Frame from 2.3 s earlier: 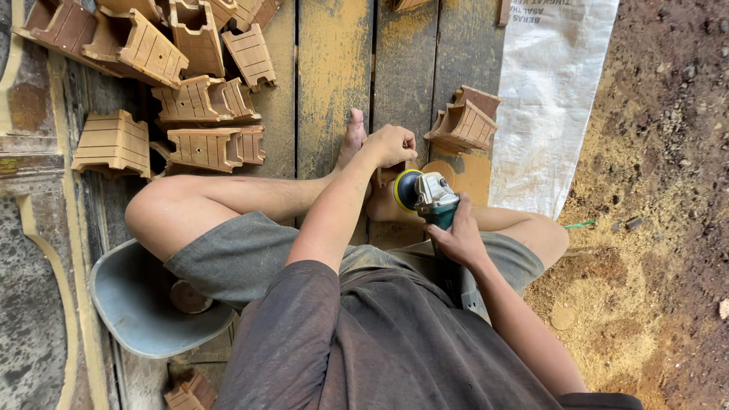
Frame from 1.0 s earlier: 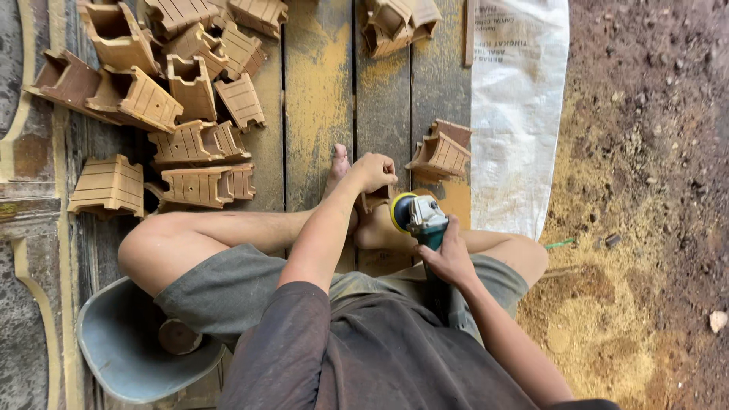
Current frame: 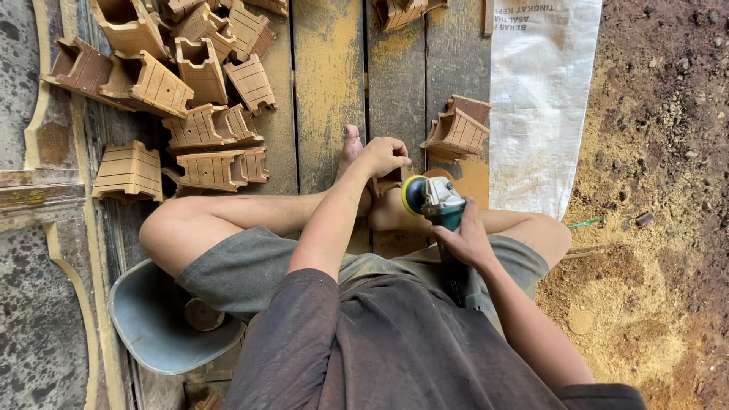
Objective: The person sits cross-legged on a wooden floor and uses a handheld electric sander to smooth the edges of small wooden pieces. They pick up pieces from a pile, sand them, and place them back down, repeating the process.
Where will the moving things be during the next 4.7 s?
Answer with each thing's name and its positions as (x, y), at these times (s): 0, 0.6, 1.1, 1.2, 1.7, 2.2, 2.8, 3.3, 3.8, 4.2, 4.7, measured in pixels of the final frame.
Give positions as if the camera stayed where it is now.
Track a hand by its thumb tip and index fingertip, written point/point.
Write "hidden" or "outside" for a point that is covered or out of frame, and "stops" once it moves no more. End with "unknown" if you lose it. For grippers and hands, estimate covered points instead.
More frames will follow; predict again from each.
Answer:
green electric sander with yellow disc: (444, 211) (438, 221) (426, 219) (426, 219) (431, 217) (424, 217) (428, 218) (426, 215) (454, 225) (452, 225) (447, 222)
small hollow wooden box: (387, 180) (393, 176) (396, 175) (397, 174) (396, 172) (395, 171) (395, 174) (395, 174) (385, 151) (386, 158) (382, 163)
left hand: (409, 163)/(407, 161) (413, 155)/(410, 156) (412, 153)/(410, 154) (412, 153)/(410, 154) (413, 152)/(411, 153) (411, 152)/(410, 153) (413, 153)/(412, 154) (412, 153)/(410, 154) (389, 141)/(386, 130) (381, 151)/(377, 139) (377, 162)/(369, 153)
right hand: (432, 227)/(461, 200) (426, 239)/(453, 207) (419, 242)/(438, 208) (420, 242)/(439, 207) (421, 239)/(442, 206) (416, 241)/(435, 208) (422, 241)/(442, 209) (419, 237)/(440, 204) (439, 240)/(470, 212) (438, 240)/(470, 211) (433, 238)/(463, 209)

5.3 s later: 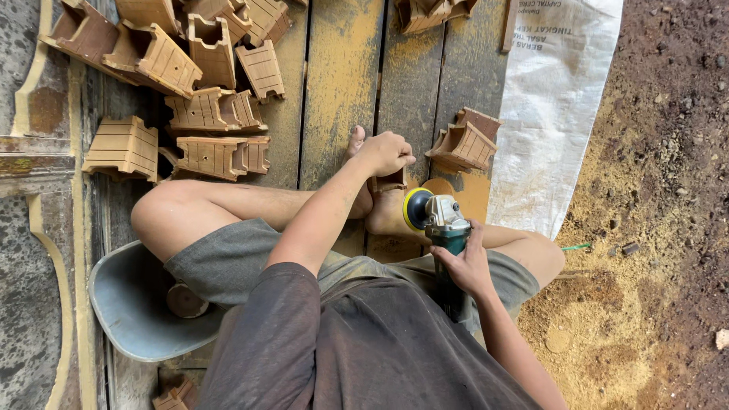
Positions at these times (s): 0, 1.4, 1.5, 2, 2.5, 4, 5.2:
green electric sander with yellow disc: (448, 231) (440, 223) (450, 223) (434, 226) (450, 227) (430, 229) (437, 229)
right hand: (432, 245)/(465, 219) (427, 238)/(457, 212) (434, 238)/(466, 214) (423, 246)/(450, 216) (436, 239)/(467, 217) (417, 249)/(442, 219) (423, 246)/(451, 217)

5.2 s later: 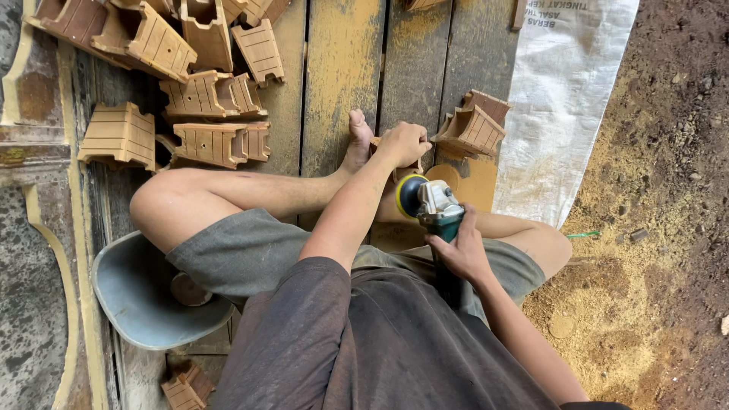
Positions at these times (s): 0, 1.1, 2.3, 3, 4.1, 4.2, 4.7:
green electric sander with yellow disc: (443, 216) (433, 217) (459, 224) (453, 214) stops
left hand: (429, 144)/(421, 149) (428, 147)/(421, 151) (413, 147)/(414, 148) (417, 148)/(416, 150) (422, 150)/(420, 153) stops
right hand: (428, 234)/(457, 204) (421, 236)/(448, 207) (443, 238)/(477, 213) (437, 228)/(472, 203) (439, 231)/(473, 208) stops

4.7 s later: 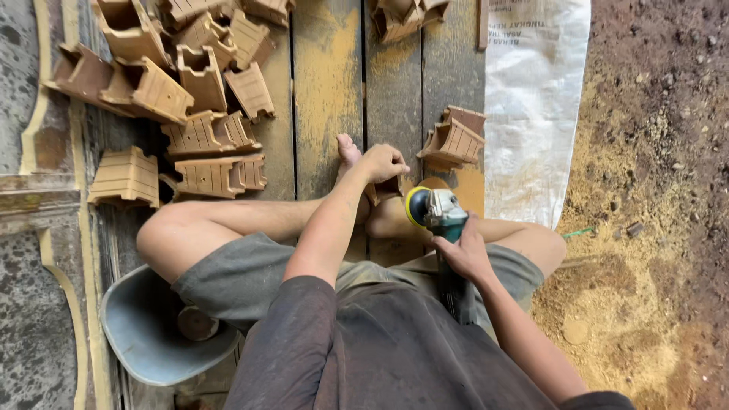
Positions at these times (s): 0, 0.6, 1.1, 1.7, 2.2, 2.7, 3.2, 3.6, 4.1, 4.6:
green electric sander with yellow disc: (447, 223) (435, 224) (446, 230) (429, 229) (425, 229) (436, 230) (428, 229) stops
right hand: (431, 239)/(461, 216) (423, 241)/(449, 214) (433, 244)/(463, 219) (416, 250)/(442, 218) (417, 250)/(438, 218) (425, 247)/(451, 218) (418, 249)/(440, 218) (418, 250)/(441, 220) stops

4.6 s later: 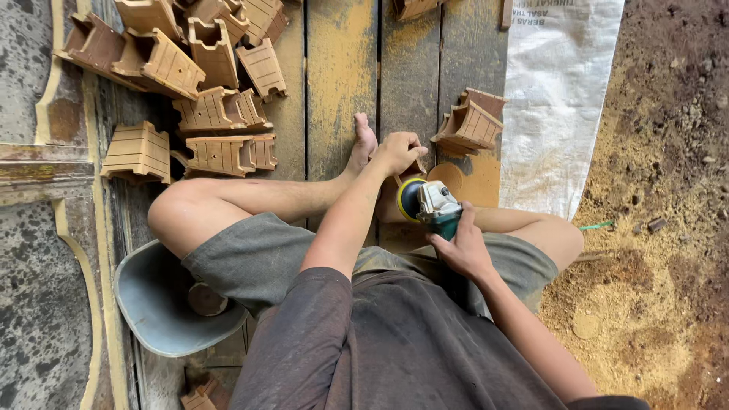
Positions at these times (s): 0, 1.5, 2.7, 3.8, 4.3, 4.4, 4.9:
green electric sander with yellow disc: (442, 215) (466, 219) (446, 209) stops
small hollow wooden box: (407, 169) (399, 154) (394, 168) (397, 168) stops
left hand: (426, 149)/(420, 153) (391, 151)/(382, 142) (421, 149)/(412, 155) stops
right hand: (429, 235)/(458, 206) (451, 232)/(485, 208) (432, 224)/(461, 197) (436, 224)/(466, 197) stops

